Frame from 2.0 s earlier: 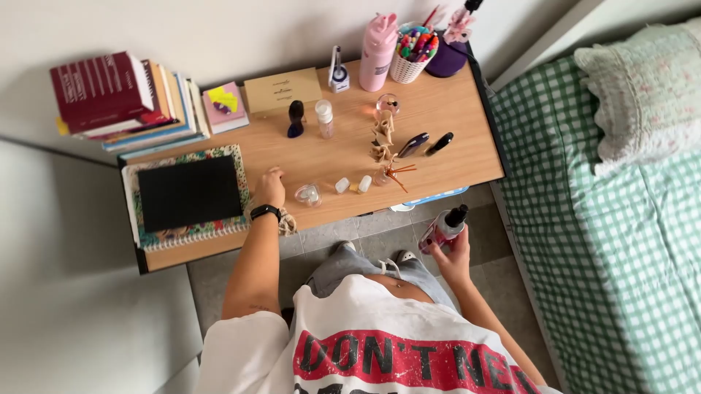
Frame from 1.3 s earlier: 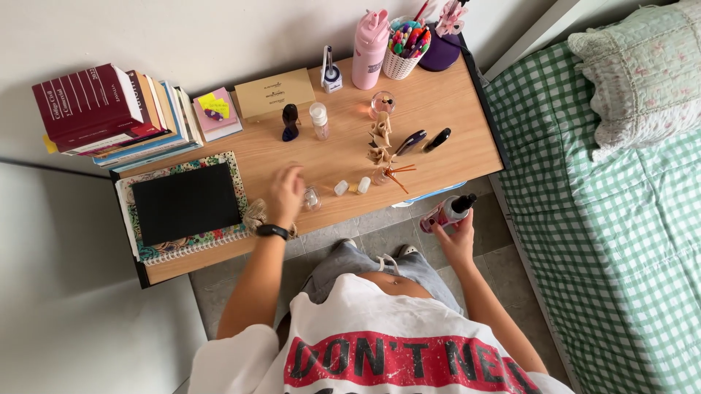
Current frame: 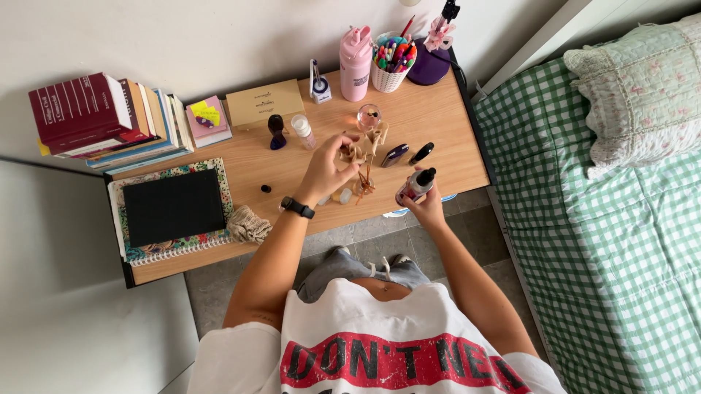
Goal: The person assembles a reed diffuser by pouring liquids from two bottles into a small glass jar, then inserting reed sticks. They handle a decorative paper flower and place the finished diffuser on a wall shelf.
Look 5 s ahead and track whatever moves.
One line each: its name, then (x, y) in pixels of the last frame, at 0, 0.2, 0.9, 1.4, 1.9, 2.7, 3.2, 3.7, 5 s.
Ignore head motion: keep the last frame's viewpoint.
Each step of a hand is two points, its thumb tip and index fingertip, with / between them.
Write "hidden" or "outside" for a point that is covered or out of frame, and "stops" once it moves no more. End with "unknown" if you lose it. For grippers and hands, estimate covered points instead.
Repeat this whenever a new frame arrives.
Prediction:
pink body mist bottle: (413, 189) (401, 177) (423, 151) (485, 176) (533, 237) (626, 331) (625, 357) (602, 320) (590, 305)
black spray pump with tube: (425, 176) (416, 157) (455, 118) (567, 140) (619, 212) (688, 299) (680, 331) (632, 302) (619, 287)
paper flower on stick with dark ribbon: (353, 150) (353, 148) (290, 84) (457, 63) (546, 154) (591, 245) (598, 271) (569, 249) (572, 248)
paper flower on stick: (377, 136) (377, 136) (435, 86) (529, 71) (575, 155) (578, 214) (573, 238) (556, 234) (561, 233)
left hand: (359, 165)/(356, 146) (356, 161)/(354, 144) (304, 97)/(279, 70) (461, 102)/(461, 87) (536, 180)/(559, 152) (584, 267)/(579, 279) (583, 287)/(573, 306) (548, 262)/(551, 259) (550, 261)/(554, 257)
right hand: (399, 197)/(414, 174) (387, 192)/(388, 163) (424, 171)/(405, 119) (487, 198)/(471, 125) (538, 255)/(532, 186) (610, 327)/(669, 294) (635, 335)/outside (599, 295)/(668, 292) (587, 283)/(641, 276)

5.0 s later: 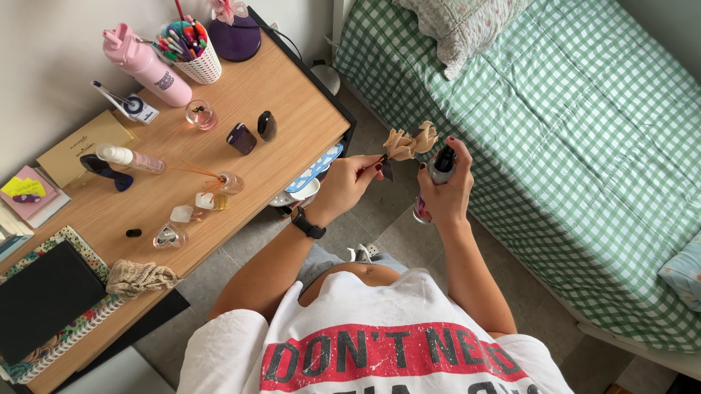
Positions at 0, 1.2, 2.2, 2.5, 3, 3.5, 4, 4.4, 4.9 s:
pink body mist bottle: (433, 186) (360, 177) (318, 181) (343, 153) (405, 116) (412, 106) (394, 121) (375, 122) (369, 161)
black spray pump with tube: (445, 159) (357, 158) (321, 143) (340, 134) (404, 99) (412, 80) (405, 85) (379, 92) (364, 145)
paper flower on stick with dark ribbon: (399, 144) (316, 165) (257, 164) (296, 134) (360, 102) (351, 93) (300, 114) (291, 111) (291, 111)
paper flower on stick: (424, 137) (336, 151) (281, 152) (321, 122) (380, 87) (369, 80) (306, 104) stops
left hand: (378, 166)/(384, 160) (300, 190)/(306, 184) (251, 199)/(250, 193) (286, 171)/(284, 156) (352, 136)/(350, 119) (349, 128)/(347, 111) (301, 140)/(300, 139) (330, 121)/(321, 111) (384, 143)/(377, 131)
right hand: (426, 169)/(452, 140) (349, 166)/(352, 140) (314, 161)/(326, 118) (329, 143)/(335, 111) (394, 106)/(398, 81) (397, 90)/(417, 52) (394, 103)/(402, 68) (369, 119)/(381, 67) (375, 186)/(347, 153)

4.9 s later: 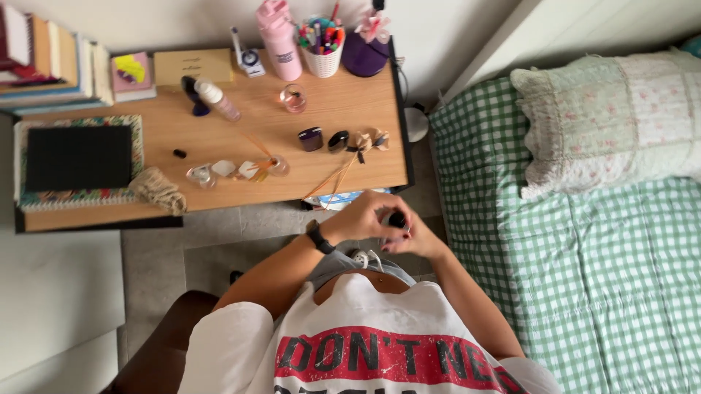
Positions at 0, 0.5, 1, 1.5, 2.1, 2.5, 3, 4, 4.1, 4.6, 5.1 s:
pink body mist bottle: (393, 232) (389, 211) (370, 210) (377, 208) (350, 192) (321, 181) (307, 159) stops
black spray pump with tube: (396, 220) (383, 203) (321, 201) (275, 208) (100, 213) (152, 168) (180, 149) (180, 168) stops
bundle of orange reed sticks: (263, 161) (263, 161) (263, 161) (263, 161) (263, 161) (263, 161) (263, 161) (273, 150) (268, 146) (231, 126) (208, 148)
left hand: (411, 237)/(413, 222) (402, 206)/(398, 181) (344, 203)/(328, 183) (305, 209)/(280, 187) (115, 199)/(102, 205) (170, 163)/(157, 161) (191, 156)/(182, 150) (278, 157)/(276, 155) (277, 152)/(271, 153) (242, 126)/(231, 134) (222, 147)/(224, 145)
right hand: (383, 256)/(379, 211) (365, 213)/(368, 196) (349, 222)/(372, 190) (358, 217)/(377, 190) (336, 206)/(351, 173) (309, 193)/(323, 168) (300, 167)/(315, 146) (299, 172)/(319, 159) (299, 177)/(314, 166) (288, 182)/(295, 173) (251, 199)/(275, 172)

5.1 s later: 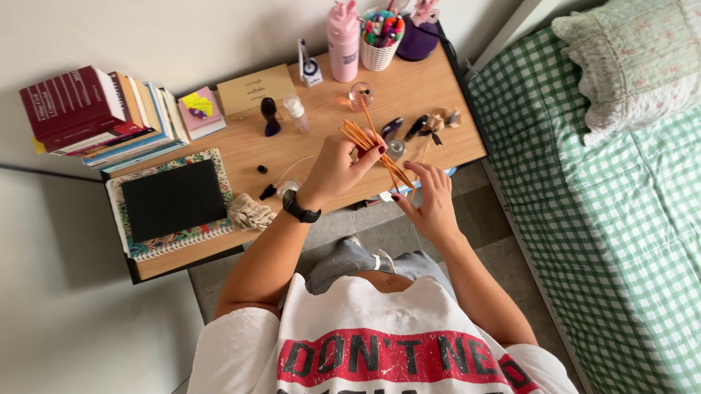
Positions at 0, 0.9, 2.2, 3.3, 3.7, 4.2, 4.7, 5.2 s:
pink body mist bottle: (395, 150) (395, 150) (395, 150) (395, 150) (391, 153) (443, 158) (486, 160) (497, 159)
bundle of orange reed sticks: (376, 152) (595, 254) (338, 219) (374, 138) (400, 128) stops
small glass diffuser jar: (361, 164) (361, 164) (361, 164) (459, 189) (479, 179) (506, 178) (523, 178) (530, 180)
left hand: (383, 148)/(384, 146) (532, 188)/(531, 194) (336, 242)/(335, 242) (381, 174)/(359, 160) (404, 160)/(377, 146) (445, 166)/(433, 146) (479, 162)/(503, 145) (497, 158)/(523, 146)
right hand: (390, 197)/(406, 166) (582, 280)/(582, 279) (360, 178)/(364, 145) (460, 201)/(469, 180) (478, 191)/(488, 166) (500, 192)/(524, 161) (512, 191)/(538, 165) (518, 192)/(547, 166)

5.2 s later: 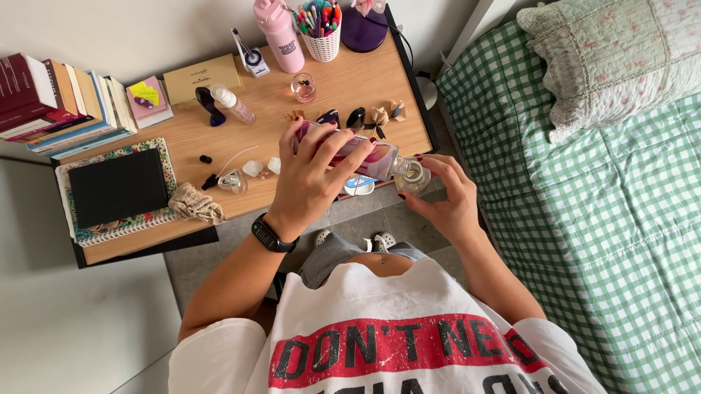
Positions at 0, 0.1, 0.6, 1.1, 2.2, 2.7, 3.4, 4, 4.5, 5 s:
pink body mist bottle: (348, 152) (349, 152) (349, 151) (348, 151) (350, 147) (352, 143) (381, 128) (387, 124) (384, 123) (372, 125)
left hand: (357, 151)/(373, 140) (359, 152)/(374, 140) (356, 155)/(374, 142) (355, 156)/(374, 144) (364, 153)/(375, 142) (370, 151)/(382, 144) (403, 148)/(409, 143) (405, 140)/(412, 136) (398, 138)/(410, 139) (402, 140)/(403, 137)
right hand: (400, 187)/(421, 161) (400, 188)/(421, 162) (398, 188)/(418, 160) (395, 188)/(413, 160) (392, 189)/(409, 161) (388, 188)/(406, 159) (386, 188)/(406, 163) (386, 187)/(409, 167) (386, 186)/(408, 166) (387, 186)/(408, 160)

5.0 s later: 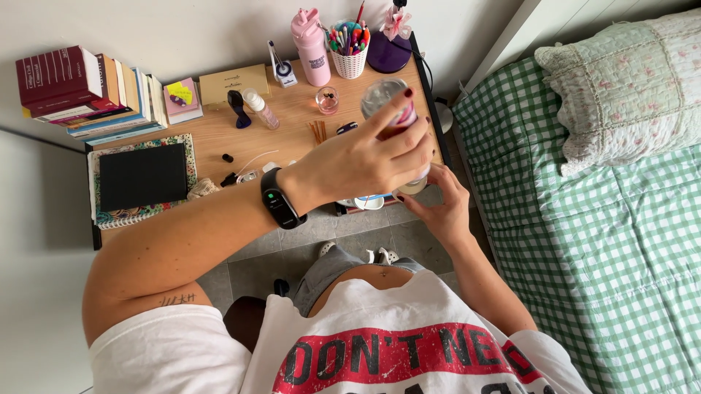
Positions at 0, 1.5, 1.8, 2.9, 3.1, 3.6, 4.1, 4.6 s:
pink body mist bottle: (394, 123) (370, 92) stops
small glass diffuser jar: (413, 184) (463, 174) (462, 174) (288, 226) (233, 234) (159, 198) (200, 158) (193, 157)
slim pink bottle with white cap: (261, 109) (261, 109) (261, 109) (261, 109) (261, 109) (261, 109) (261, 109) (271, 95)
left hand: (419, 142)/(420, 140) (375, 110)/(365, 90) (374, 114)/(367, 92) (303, 232)/(275, 219) (251, 240)/(220, 228) (174, 204)/(149, 192) (209, 164)/(197, 150) (202, 172)/(179, 147)
right hand: (399, 191)/(421, 168) (460, 184)/(479, 160) (456, 185)/(478, 161) (287, 242)/(287, 212) (245, 231)/(242, 202) (228, 222)/(221, 206) (260, 121)/(279, 104) (265, 104)/(277, 89)

